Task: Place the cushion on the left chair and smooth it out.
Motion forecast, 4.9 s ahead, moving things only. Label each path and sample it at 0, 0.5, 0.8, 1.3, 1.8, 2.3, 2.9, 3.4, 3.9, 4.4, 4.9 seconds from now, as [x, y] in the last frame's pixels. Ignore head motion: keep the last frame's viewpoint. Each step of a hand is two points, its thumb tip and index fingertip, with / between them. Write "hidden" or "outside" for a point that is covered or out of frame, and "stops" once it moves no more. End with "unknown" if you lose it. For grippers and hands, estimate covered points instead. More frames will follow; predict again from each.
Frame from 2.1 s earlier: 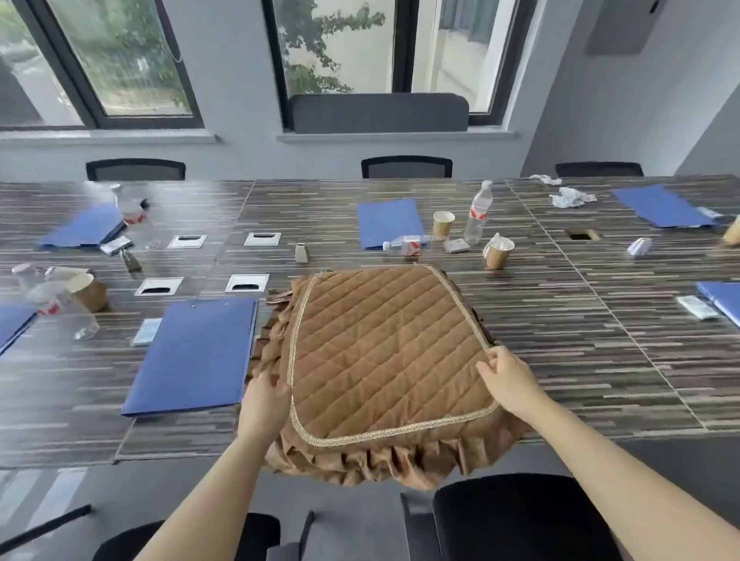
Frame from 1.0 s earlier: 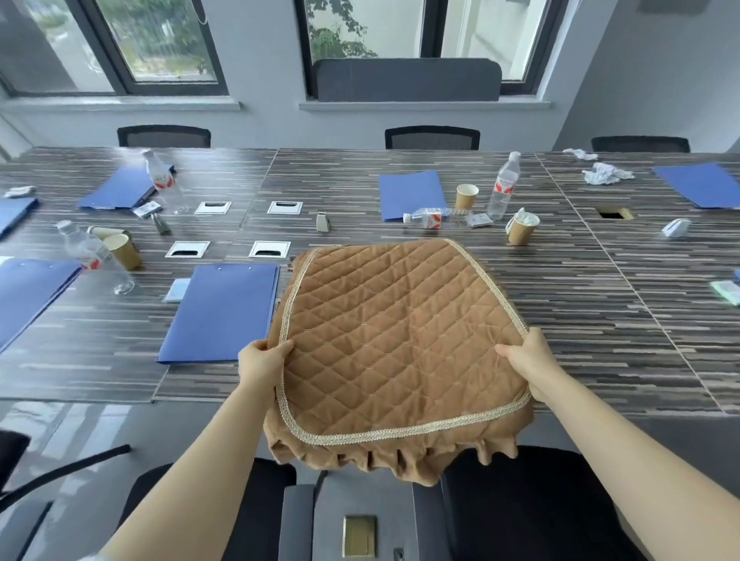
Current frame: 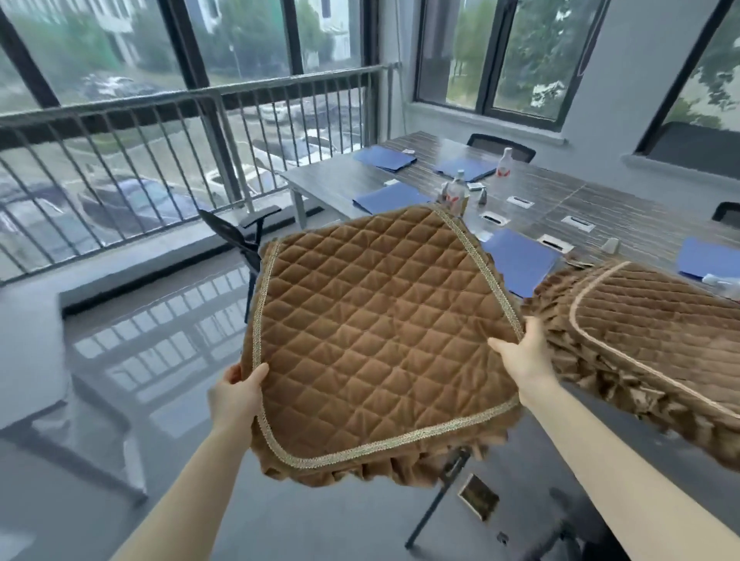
brown quilted ruffled cushion: [382, 341] [220, 316] [189, 283] [197, 213] [202, 201] [214, 193] [258, 179] [297, 188] [285, 244] [287, 262] [289, 283]
left hand: [266, 363]/[255, 362] [96, 389]/[93, 392] [85, 360]/[86, 361] [113, 239]/[102, 239] [166, 152]/[163, 145] [176, 134]/[175, 132] [210, 124]/[211, 121] [246, 162]/[246, 161] [246, 218]/[244, 218] [250, 236]/[250, 238] [255, 253]/[256, 247]
right hand: [489, 338]/[510, 321] [276, 270]/[281, 252] [236, 234]/[241, 219] [208, 161]/[202, 145] [200, 140]/[187, 133] [238, 161]/[240, 151] [285, 185]/[297, 191] [305, 181]/[314, 180] [296, 223]/[306, 223] [313, 238]/[323, 236] [296, 285]/[311, 292]

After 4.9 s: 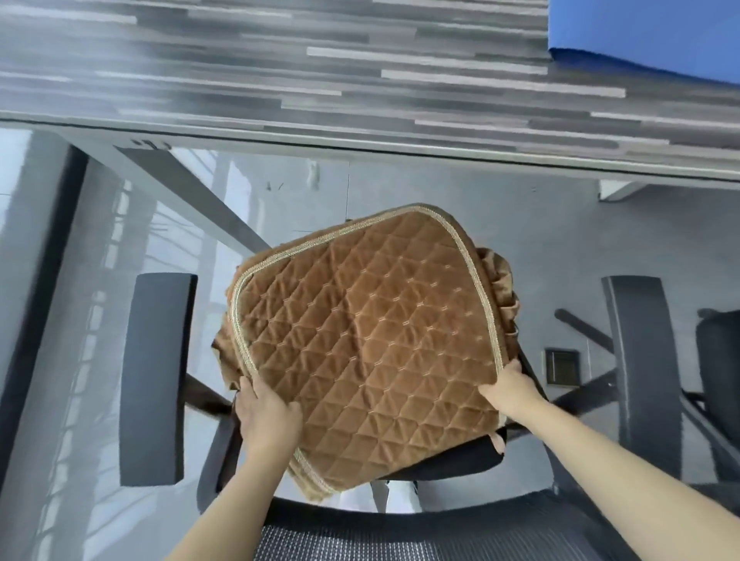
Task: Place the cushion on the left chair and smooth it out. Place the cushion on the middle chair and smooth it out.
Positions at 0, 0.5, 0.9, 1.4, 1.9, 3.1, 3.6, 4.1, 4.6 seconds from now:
brown quilted ruffled cushion: [368, 347] [367, 338] [368, 338] [373, 347] [373, 350] [377, 275] stops
left hand: [286, 404]/[249, 374] [309, 405]/[261, 370] [328, 380]/[268, 356] [322, 292]/[300, 261] [318, 295]/[286, 264] outside unknown
right hand: [479, 386]/[513, 368] [492, 377]/[512, 332] [442, 392]/[476, 349] [412, 282]/[422, 248] [412, 269]/[432, 242] unknown

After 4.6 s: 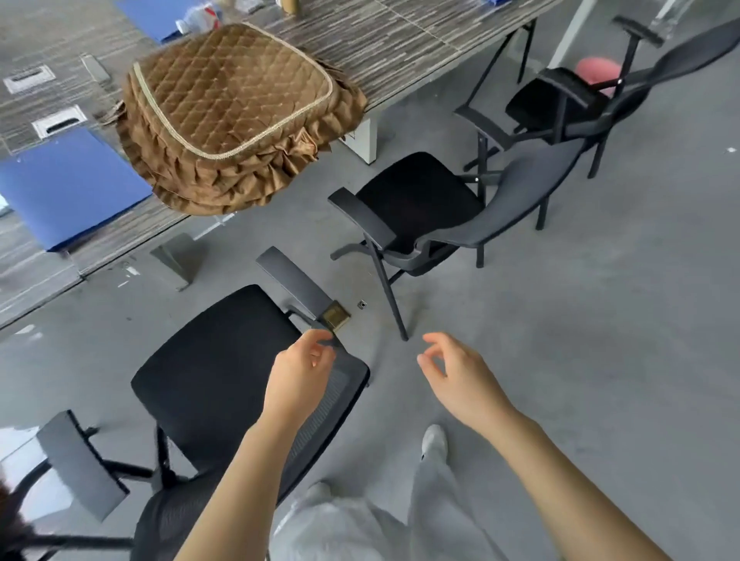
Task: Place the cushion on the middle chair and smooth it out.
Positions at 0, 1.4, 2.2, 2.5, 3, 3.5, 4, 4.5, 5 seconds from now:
brown quilted ruffled cushion: [235, 93] [240, 117] [241, 108] [256, 108] [309, 139] [294, 213] [144, 362] [76, 349] [107, 308]
left hand: [324, 345]/[331, 332] [194, 142]/[182, 156] [176, 71]/[162, 79] [211, 110]/[201, 118] [325, 220]/[302, 225] [252, 234]/[180, 208] outside outside outside
right hand: [422, 353]/[426, 333] [310, 81]/[320, 88] [306, 16]/outside outside outside [320, 24]/outside [1, 207]/outside [163, 214]/[181, 204] [173, 203]/[161, 171]

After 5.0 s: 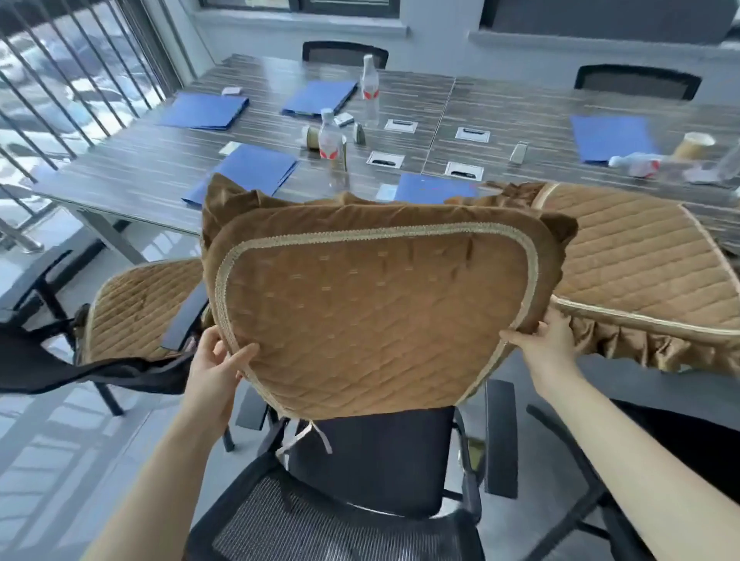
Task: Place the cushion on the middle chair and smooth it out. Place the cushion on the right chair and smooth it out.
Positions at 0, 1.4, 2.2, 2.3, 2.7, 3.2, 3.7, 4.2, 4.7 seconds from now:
brown quilted ruffled cushion: [376, 312] [367, 418] [367, 415] [365, 417] [371, 427] [374, 432] [362, 421] [335, 388] [335, 388]
left hand: [256, 344]/[246, 324] [310, 403]/[285, 395] [320, 418]/[305, 390] [332, 412]/[317, 387] [337, 386]/[319, 373] [352, 364]/[343, 346] [343, 374]/[335, 361] [434, 433]/[441, 420] [611, 533]/[617, 528]
right hand: [498, 332]/[515, 303] [430, 385]/[451, 372] [425, 425]/[440, 399] [407, 411]/[422, 388] [410, 412]/[427, 396] [390, 358]/[396, 344] [399, 373]/[410, 359] [487, 434]/[492, 408] outside/[728, 550]

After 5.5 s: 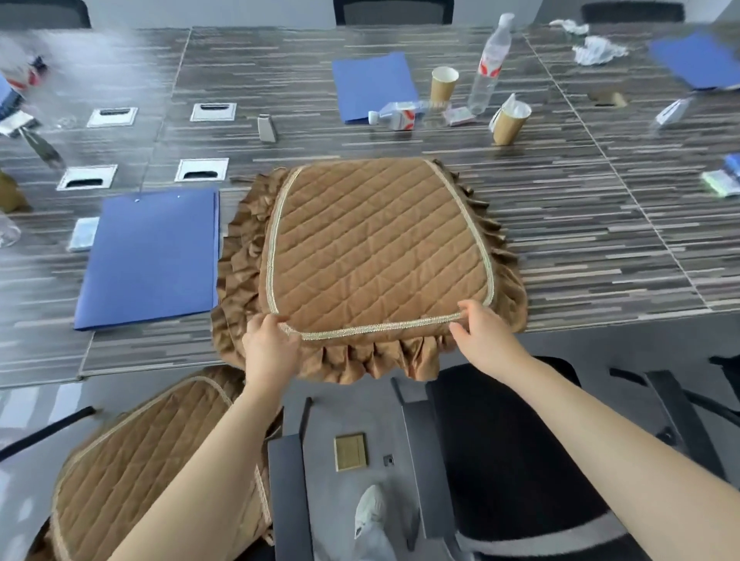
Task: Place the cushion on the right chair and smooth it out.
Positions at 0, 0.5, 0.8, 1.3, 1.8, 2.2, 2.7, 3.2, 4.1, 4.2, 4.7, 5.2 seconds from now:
brown quilted ruffled cushion: [376, 249] [379, 250] [381, 246] [385, 237] [457, 280] [637, 367] outside outside [631, 393] [618, 393] [600, 422] [574, 448]
left hand: [290, 337]/[287, 323] [289, 297]/[268, 291] [278, 276]/[261, 277] [284, 245]/[273, 237] [367, 337]/[351, 329] [552, 468]/[512, 460] outside outside outside/[598, 503] [569, 514]/[545, 482] [524, 504]/[508, 490] [507, 531]/[479, 519]
right hand: [453, 323]/[461, 302] [455, 292]/[483, 292] [467, 283]/[484, 292] [493, 248]/[506, 238] [612, 292]/[624, 275] outside outside outside outside outside outside [712, 422]/[698, 393]

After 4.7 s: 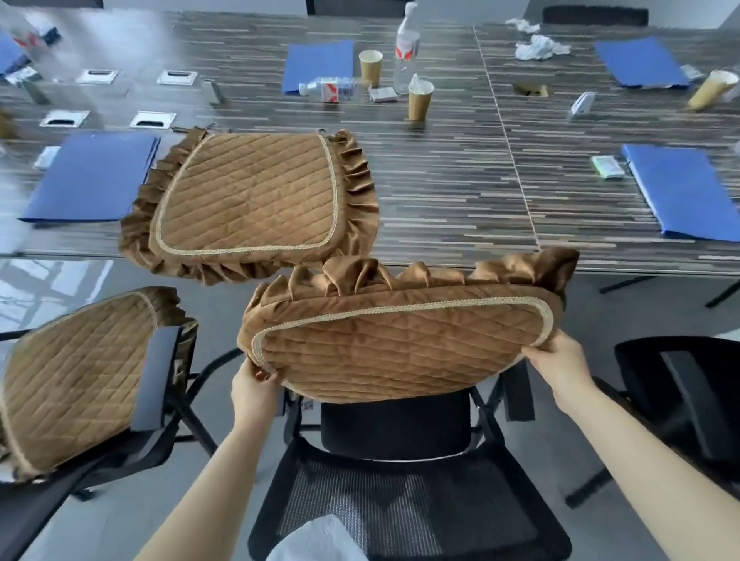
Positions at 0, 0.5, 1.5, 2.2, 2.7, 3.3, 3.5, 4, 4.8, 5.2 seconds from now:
brown quilted ruffled cushion: [399, 338] [407, 371] [374, 356] [377, 363] [383, 360] [382, 362] [382, 364] [386, 369] stops
left hand: [286, 369]/[278, 358] [313, 419]/[298, 412] [314, 386]/[308, 381] [336, 404]/[313, 407] [369, 386]/[356, 361] [369, 377]/[357, 358] [358, 345]/[339, 328] [348, 342]/[331, 325] [332, 352]/[329, 345] [222, 259]/[221, 257]
right hand: [522, 347]/[522, 327] [502, 352]/[502, 331] [433, 342]/[443, 329] [448, 378]/[470, 373] [423, 380]/[433, 358] [410, 361]/[420, 343] [392, 336]/[396, 315] [391, 325]/[395, 309] [388, 330]/[383, 317] [339, 252]/[338, 243]

